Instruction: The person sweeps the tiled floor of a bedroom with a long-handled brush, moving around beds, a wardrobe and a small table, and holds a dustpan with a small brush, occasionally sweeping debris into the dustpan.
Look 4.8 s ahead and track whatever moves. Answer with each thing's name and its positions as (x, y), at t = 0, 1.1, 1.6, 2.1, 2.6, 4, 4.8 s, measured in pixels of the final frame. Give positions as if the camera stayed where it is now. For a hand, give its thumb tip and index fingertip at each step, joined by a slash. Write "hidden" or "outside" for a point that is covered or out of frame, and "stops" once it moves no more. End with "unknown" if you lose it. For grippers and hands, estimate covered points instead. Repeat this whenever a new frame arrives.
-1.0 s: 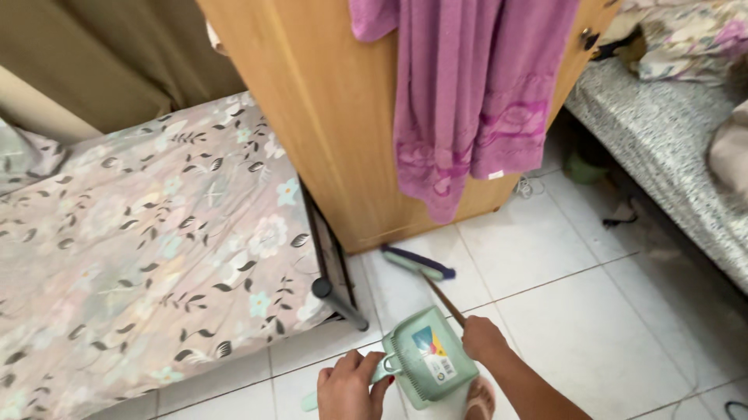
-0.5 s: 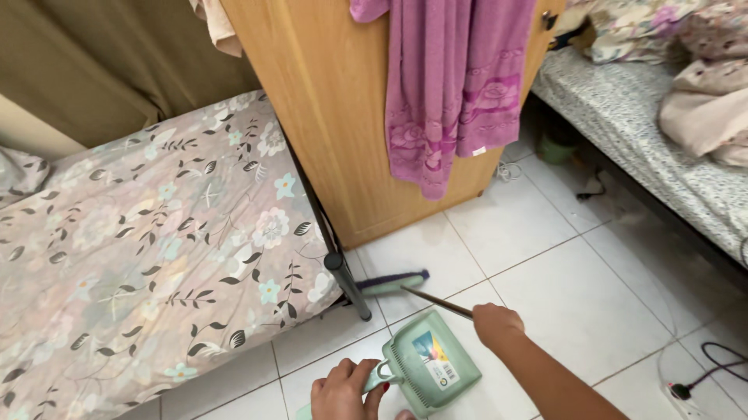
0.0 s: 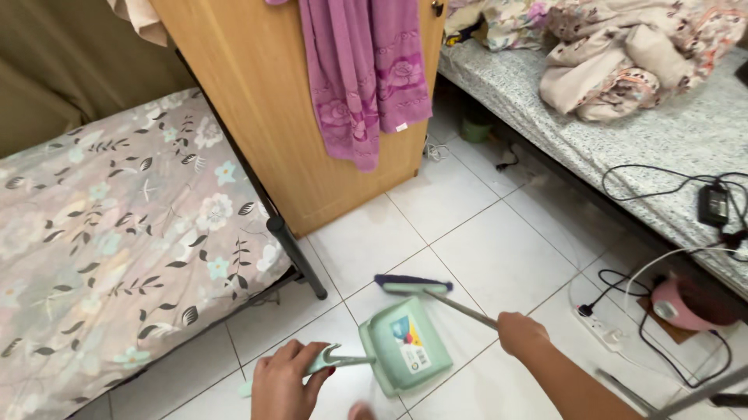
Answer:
long-handled green broom: (414, 285) (350, 373) (325, 379) (429, 385) (314, 392) outside outside
green long-handled dustpan: (406, 346) outside outside outside outside outside outside
left hand: (330, 373)/(327, 344) outside outside outside outside outside outside
right hand: (508, 331)/(505, 330) outside outside/(459, 417) outside outside outside outside

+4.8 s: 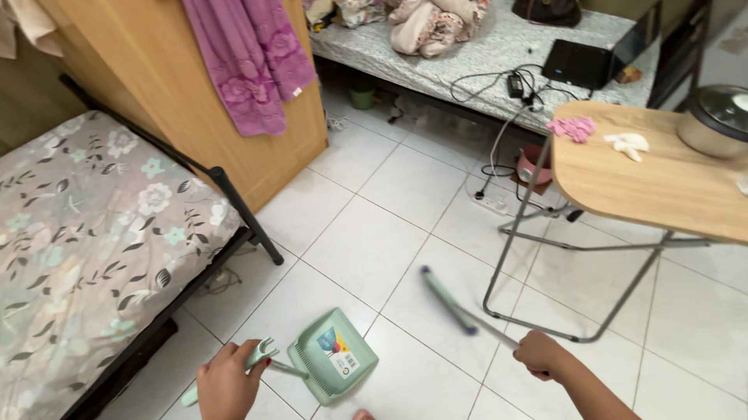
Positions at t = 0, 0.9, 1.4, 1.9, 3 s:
long-handled green broom: (449, 300) (366, 345) (544, 367) outside (526, 363)
green long-handled dustpan: (334, 355) (361, 374) (404, 352) (478, 356) (507, 371)
left hand: (266, 361)/(258, 344) (293, 358)/(290, 335) (352, 315)/(355, 294) (410, 307)/(413, 288) (455, 320)/(454, 304)
right hand: (516, 356)/(523, 364) (469, 409)/(469, 392) outside outside outside

